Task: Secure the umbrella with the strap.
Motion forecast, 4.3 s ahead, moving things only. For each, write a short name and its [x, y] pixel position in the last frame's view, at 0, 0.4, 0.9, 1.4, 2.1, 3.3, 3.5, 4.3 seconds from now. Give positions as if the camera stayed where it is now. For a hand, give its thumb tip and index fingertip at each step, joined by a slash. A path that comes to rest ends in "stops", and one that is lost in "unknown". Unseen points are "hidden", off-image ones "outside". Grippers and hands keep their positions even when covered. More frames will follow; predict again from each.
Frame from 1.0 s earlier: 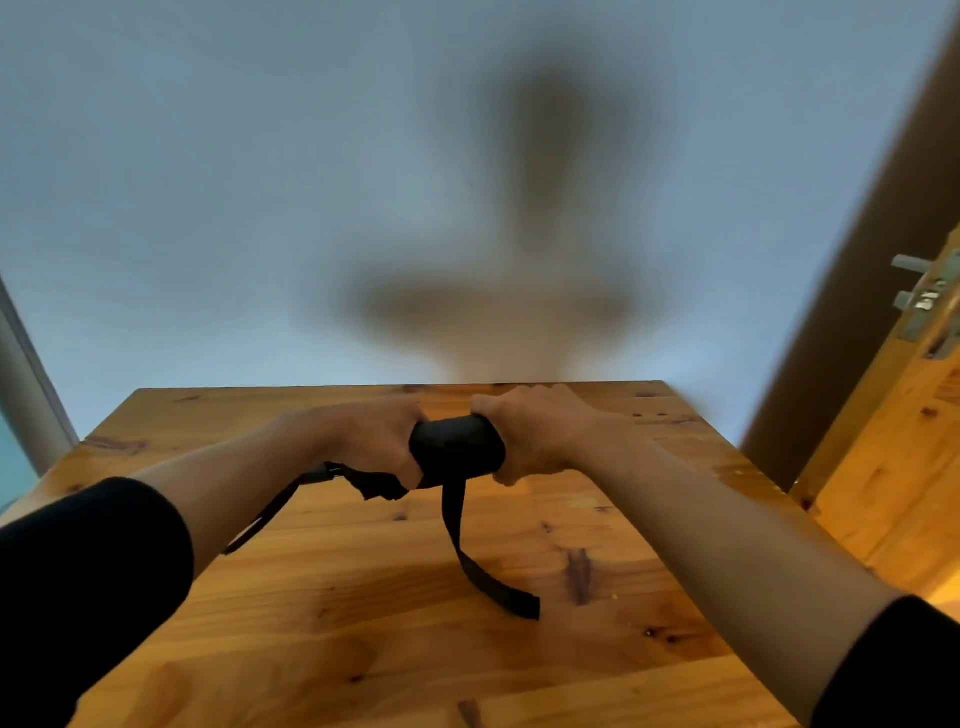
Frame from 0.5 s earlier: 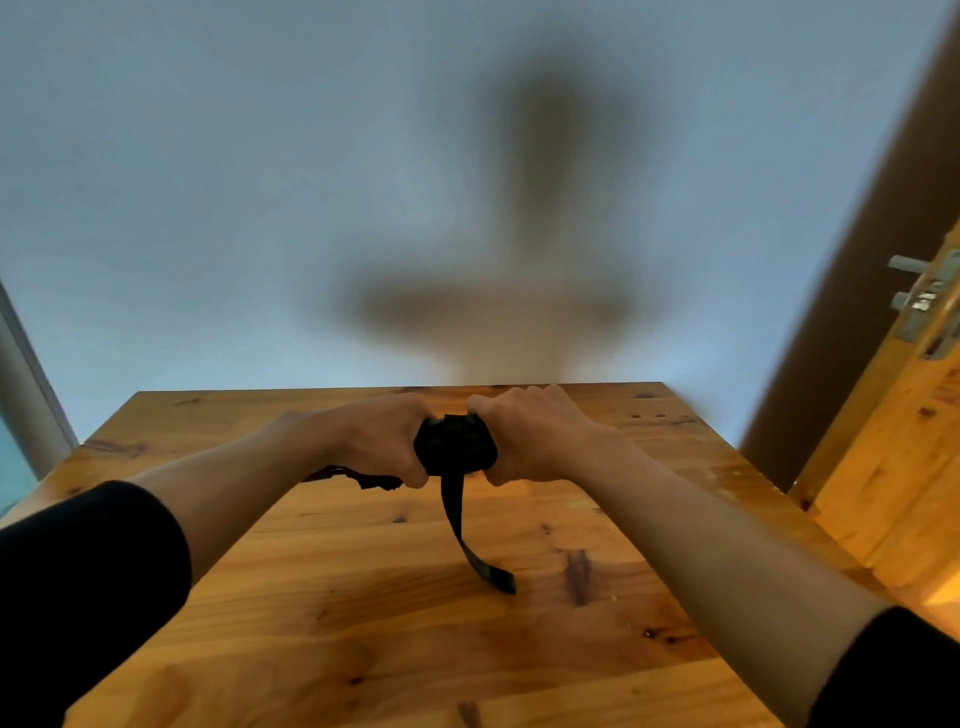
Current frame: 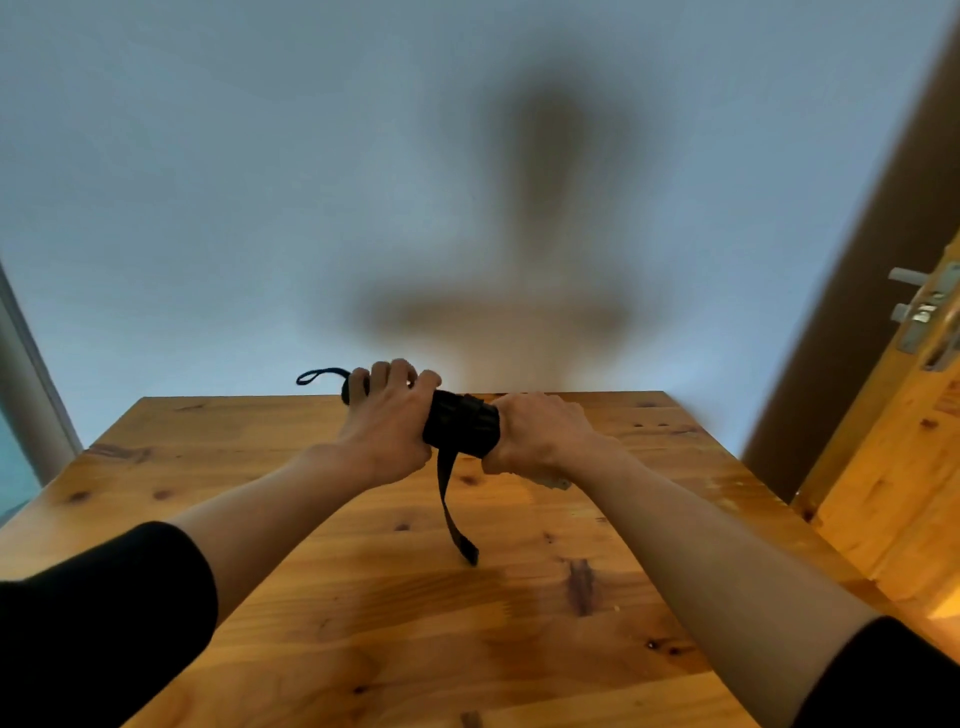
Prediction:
black folding umbrella: [458, 423] [469, 393] [456, 365] [450, 395] [444, 429] [451, 434] [458, 443] [448, 473]
left hand: [421, 435]/[434, 383] [480, 370]/[473, 436] [476, 344]/[487, 369] [478, 385]/[471, 401] [446, 378]/[463, 432] [470, 375]/[472, 432] [484, 390]/[483, 445] [427, 515]/[435, 471]
right hand: [478, 465]/[484, 432] [488, 417]/[498, 397] [468, 379]/[486, 376] [501, 384]/[498, 391] [461, 410]/[465, 410] [452, 424]/[467, 408] [453, 442]/[463, 367] [496, 477]/[469, 450]

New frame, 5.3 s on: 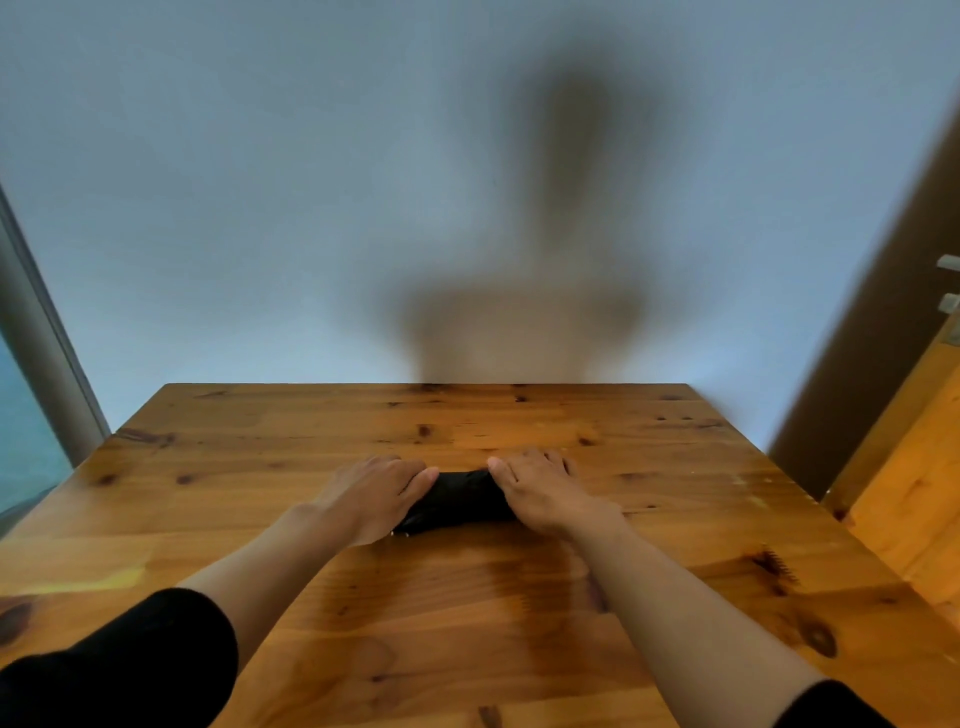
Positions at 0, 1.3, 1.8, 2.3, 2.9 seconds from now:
left hand: [436, 467]/[414, 499] [396, 465]/[382, 499] [388, 466]/[376, 503] [441, 467]/[425, 461] [430, 516]/[436, 461]
right hand: [495, 455]/[497, 466] [505, 455]/[491, 485] [515, 457]/[496, 475] [556, 452]/[545, 465] [549, 461]/[547, 488]

